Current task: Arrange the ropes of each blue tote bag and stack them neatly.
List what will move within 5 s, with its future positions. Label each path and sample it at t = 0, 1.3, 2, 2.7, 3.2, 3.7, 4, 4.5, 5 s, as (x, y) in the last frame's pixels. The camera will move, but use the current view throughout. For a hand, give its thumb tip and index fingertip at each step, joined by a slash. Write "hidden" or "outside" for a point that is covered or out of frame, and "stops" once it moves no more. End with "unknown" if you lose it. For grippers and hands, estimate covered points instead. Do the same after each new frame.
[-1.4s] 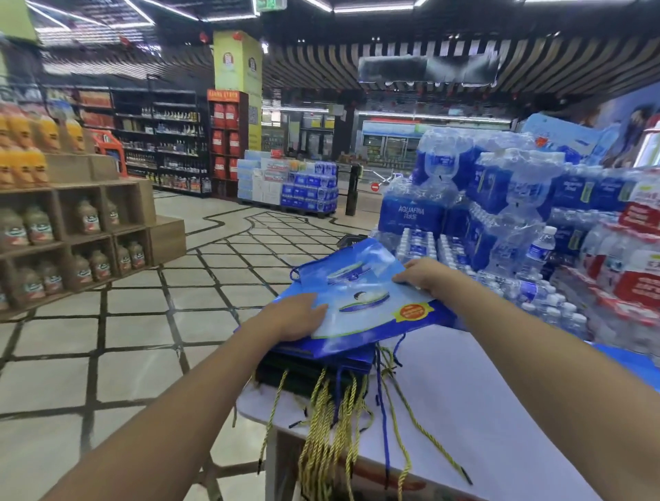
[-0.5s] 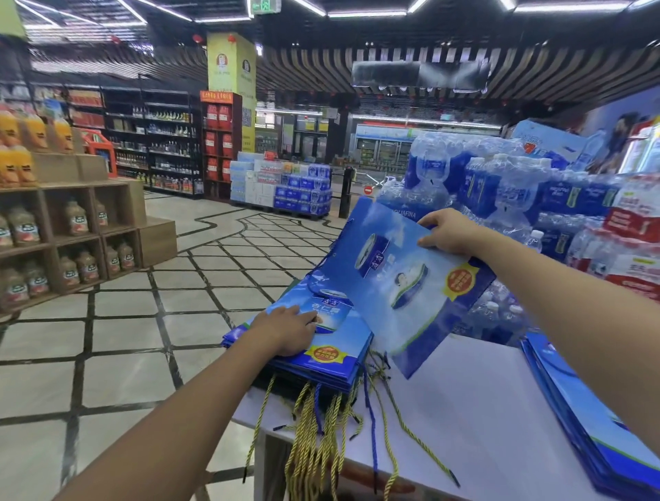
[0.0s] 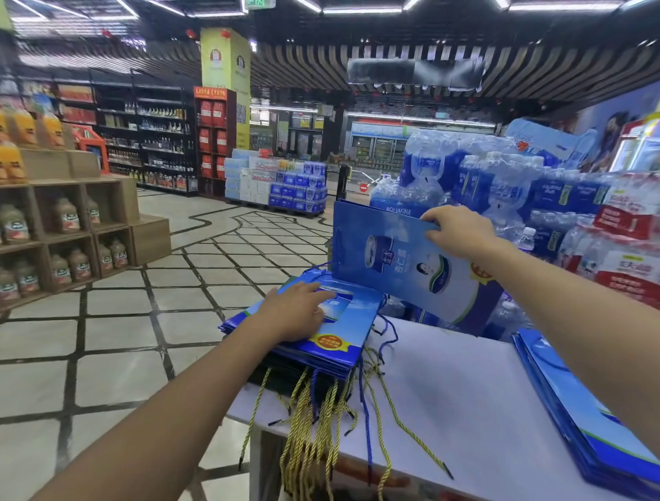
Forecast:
blue tote bag with rope handles: (412, 263) (498, 262) (507, 339) (476, 395) (465, 395) (465, 391) (460, 387) stops
left hand: (324, 312)/(333, 291) (397, 282)/(370, 238) (454, 330)/(460, 325) (453, 449)/(446, 437) (451, 443)/(432, 429) (470, 439)/(467, 417) (466, 438)/(481, 414) (469, 439)/(449, 391) (471, 442)/(467, 408)
right hand: (426, 230)/(417, 220) (539, 249)/(536, 238) (559, 366)/(545, 356) (448, 402)/(456, 412) (530, 426)/(526, 415) (544, 421)/(525, 419) (500, 390)/(490, 384) (537, 407)/(526, 408) (491, 410)/(492, 407)

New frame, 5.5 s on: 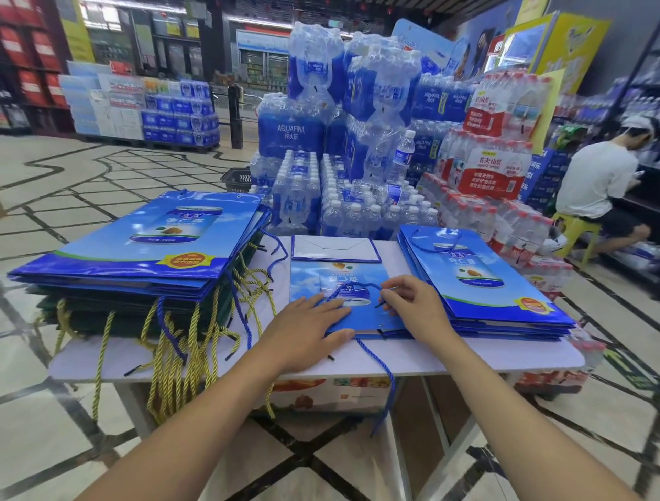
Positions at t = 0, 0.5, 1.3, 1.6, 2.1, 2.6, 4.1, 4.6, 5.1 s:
blue tote bag with rope handles: (342, 283) (344, 284) (343, 284) (340, 281) (337, 280) (338, 280) (327, 286) (336, 282) (338, 281)
left hand: (351, 327)/(351, 302) (352, 328)/(350, 304) (349, 324)/(349, 306) (342, 314)/(349, 306) (342, 308)/(345, 303) (341, 307)/(346, 302) (351, 329)/(358, 309) stops
right hand: (385, 291)/(383, 291) (381, 303)/(385, 292) (374, 312)/(377, 300) (382, 299)/(378, 292) (389, 308)/(386, 313) (375, 319)/(376, 333) (325, 250)/(340, 265) (343, 258)/(353, 270) (393, 299)/(396, 291)

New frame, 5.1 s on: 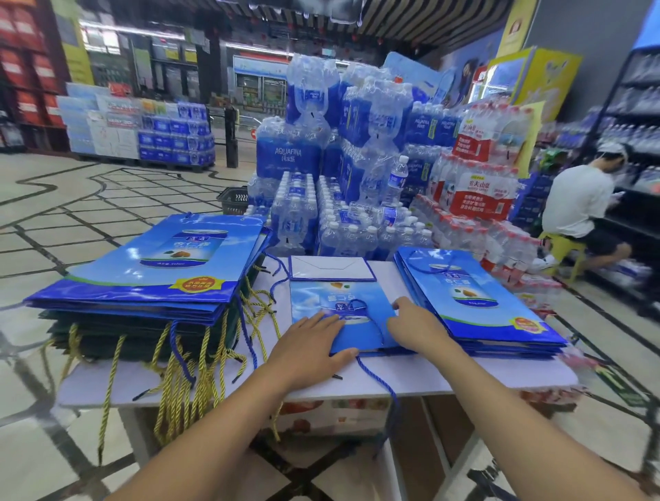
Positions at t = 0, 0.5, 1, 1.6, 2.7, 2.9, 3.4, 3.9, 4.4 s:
blue tote bag with rope handles: (340, 302) (370, 264) (344, 281) (339, 294) stops
left hand: (357, 348)/(345, 317) (375, 253)/(384, 260) (324, 303)/(331, 306) (348, 346)/(356, 329) (326, 312)/(312, 323) (349, 322)/(346, 317) (354, 331)/(340, 332) (311, 333)/(346, 332) (357, 335)/(347, 316)
right hand: (394, 319)/(396, 311) (402, 237)/(404, 222) (350, 315)/(331, 304) (384, 370)/(390, 371) (402, 306)/(412, 322) (386, 308)/(379, 306) (380, 335)/(367, 332) (379, 319)/(384, 320) (374, 325)/(379, 324)

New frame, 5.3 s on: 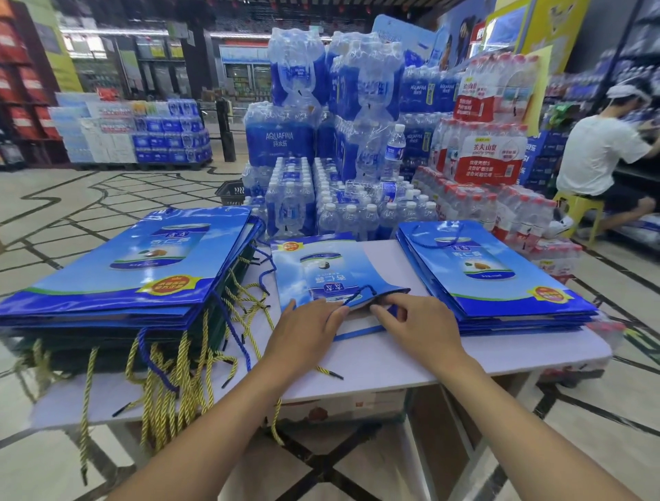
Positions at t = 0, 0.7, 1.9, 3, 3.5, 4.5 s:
blue tote bag with rope handles: (330, 279) (332, 279) (336, 283) (338, 278) (344, 281) (343, 280)
left hand: (342, 302)/(337, 329) (343, 303)/(348, 313) (362, 329)/(367, 317) (350, 317)/(346, 309) (337, 281)/(333, 267) (328, 305)/(319, 285)
right hand: (372, 306)/(375, 300) (375, 306)/(375, 323) (348, 256)/(346, 267) (344, 300)/(348, 284) (340, 306)/(345, 284) (338, 305)/(345, 284)

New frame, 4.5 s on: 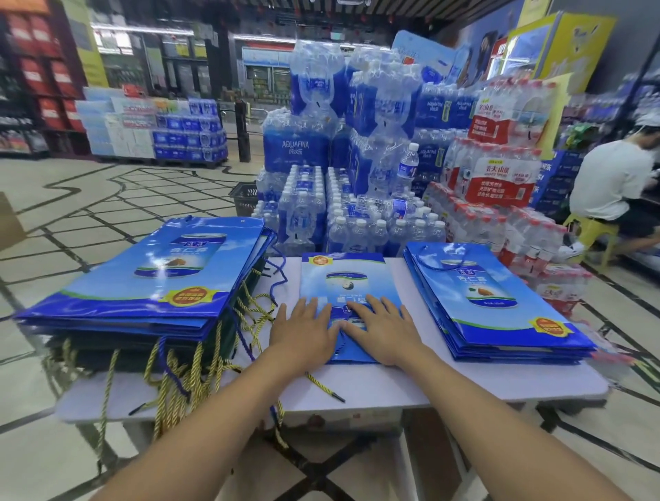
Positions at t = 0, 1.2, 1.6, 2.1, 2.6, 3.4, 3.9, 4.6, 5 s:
blue tote bag with rope handles: (349, 297) (466, 241) (496, 287) (493, 288) (488, 295) stops
blue tote bag with rope handles: (162, 268) (162, 268) (162, 268) (162, 268) (162, 268) (237, 216) (302, 254) (360, 258) (366, 198)
left hand: (333, 320)/(326, 299) (428, 268)/(435, 236) (461, 306)/(464, 279) (444, 288)/(434, 260) (293, 248)/(268, 215) (278, 209)/(270, 213) (365, 259)/(351, 255) (305, 234)/(300, 229) (299, 191)/(305, 183)
right hand: (343, 321)/(350, 299) (505, 241)/(512, 239) (522, 299)/(535, 294) (491, 285)/(497, 273) (365, 313)/(369, 292) (355, 325)/(360, 310) (398, 252)/(374, 269) (407, 230)/(400, 224) (431, 189)/(425, 179)

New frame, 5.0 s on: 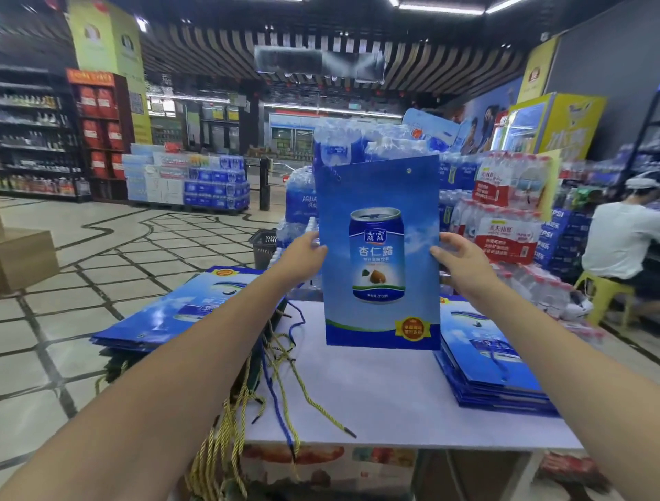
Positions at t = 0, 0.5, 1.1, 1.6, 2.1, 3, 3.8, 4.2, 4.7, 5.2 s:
blue tote bag with rope handles: (378, 253) (388, 293) (373, 359) (378, 358) (375, 357) (373, 346) (373, 345) (372, 343) (371, 339) (371, 336)
left hand: (323, 246)/(328, 240) (328, 292)/(335, 288) (319, 380)/(343, 378) (340, 380)/(354, 376) (349, 394)/(352, 377) (344, 387)/(344, 362) (344, 385)/(347, 364) (334, 372)/(341, 371) (332, 363)/(333, 371) (330, 361)/(338, 361)
right hand: (433, 249)/(427, 241) (441, 309)/(435, 307) (391, 372)/(388, 355) (384, 370)/(372, 359) (372, 359)/(369, 352) (362, 374)/(354, 371) (354, 381)/(342, 371) (354, 378)/(345, 361) (357, 373)/(353, 368) (337, 365)/(335, 374)

